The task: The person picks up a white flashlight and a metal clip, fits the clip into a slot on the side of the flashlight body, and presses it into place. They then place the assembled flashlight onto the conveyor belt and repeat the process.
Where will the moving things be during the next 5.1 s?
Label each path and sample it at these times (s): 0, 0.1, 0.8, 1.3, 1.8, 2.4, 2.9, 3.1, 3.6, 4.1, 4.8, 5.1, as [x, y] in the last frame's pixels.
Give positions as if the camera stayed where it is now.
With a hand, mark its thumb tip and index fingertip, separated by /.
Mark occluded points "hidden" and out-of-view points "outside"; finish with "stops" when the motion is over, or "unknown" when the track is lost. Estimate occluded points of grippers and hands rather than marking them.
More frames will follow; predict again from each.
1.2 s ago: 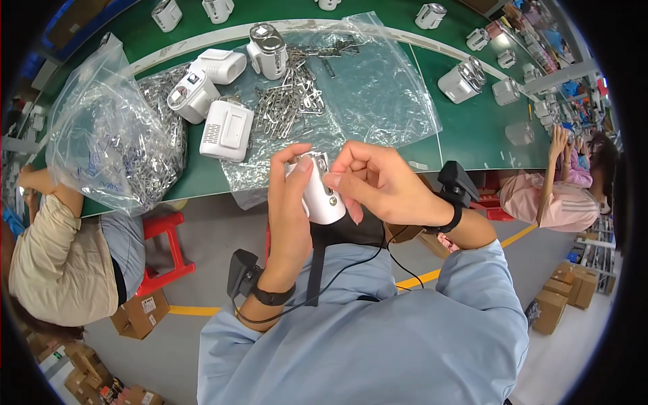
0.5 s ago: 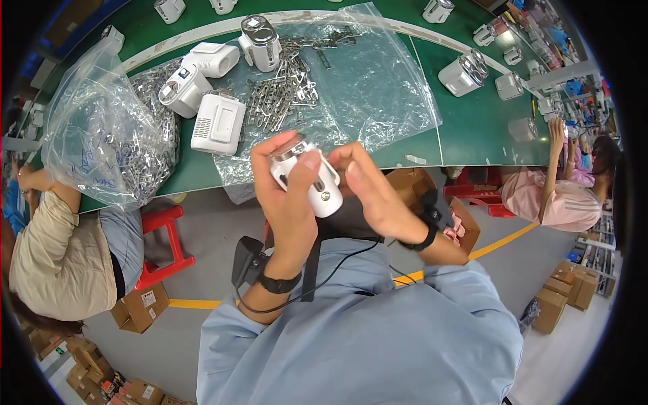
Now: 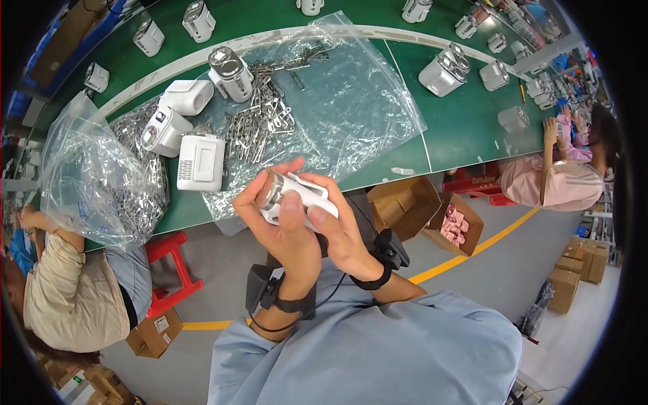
white flashlight with chrome head: [298, 200] [301, 197] [313, 233] [314, 225] [315, 217] outside [406, 6] stops
white flashlight with chrome head: [311, 5] [311, 5] [311, 5] [311, 5] [311, 5] [311, 5] outside [292, 3] [268, 202] [315, 241] [310, 196] [309, 197]
small metal clip: hidden hidden hidden hidden hidden hidden hidden hidden hidden [320, 183] [316, 192] [318, 197]
left hand: [287, 190]/[262, 171] [293, 189]/[265, 170] [312, 228]/[288, 215] [308, 219]/[304, 229] [306, 212]/[302, 226] [272, 211]/[256, 194] [310, 214]/[304, 194] [306, 177]/[275, 142] [272, 206]/[263, 162] [316, 277]/[334, 193] [280, 168]/[289, 148] [292, 173]/[293, 156]
right hand: [311, 208]/[299, 177] [312, 207]/[300, 174] [331, 209]/[303, 222] [306, 194]/[282, 209] [311, 196]/[291, 213] [392, 6]/outside outside [334, 26]/[329, 10] [308, 83]/[317, 79] [325, 174]/[320, 174] [320, 190]/[331, 189] [320, 192]/[335, 190]

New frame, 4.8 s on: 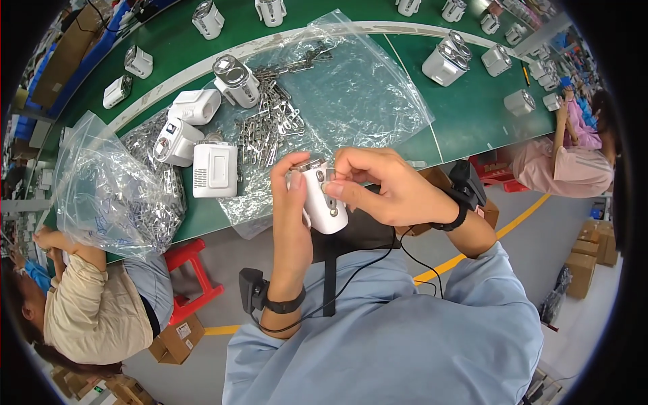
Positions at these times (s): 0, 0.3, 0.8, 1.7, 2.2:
white flashlight with chrome head: [323, 197] [322, 198] [315, 192] [326, 213] [336, 223]
small metal clip: [329, 193] [331, 197] [319, 195] [313, 221] hidden
left hand: [291, 173]/[299, 151] [304, 176]/[303, 159] [306, 180]/[286, 168] [342, 217]/[293, 177] [334, 219]/[315, 205]
right hand: [333, 191]/[343, 189] [333, 193]/[347, 190] [333, 194]/[320, 173] [340, 222]/[324, 183] [353, 198]/[324, 206]

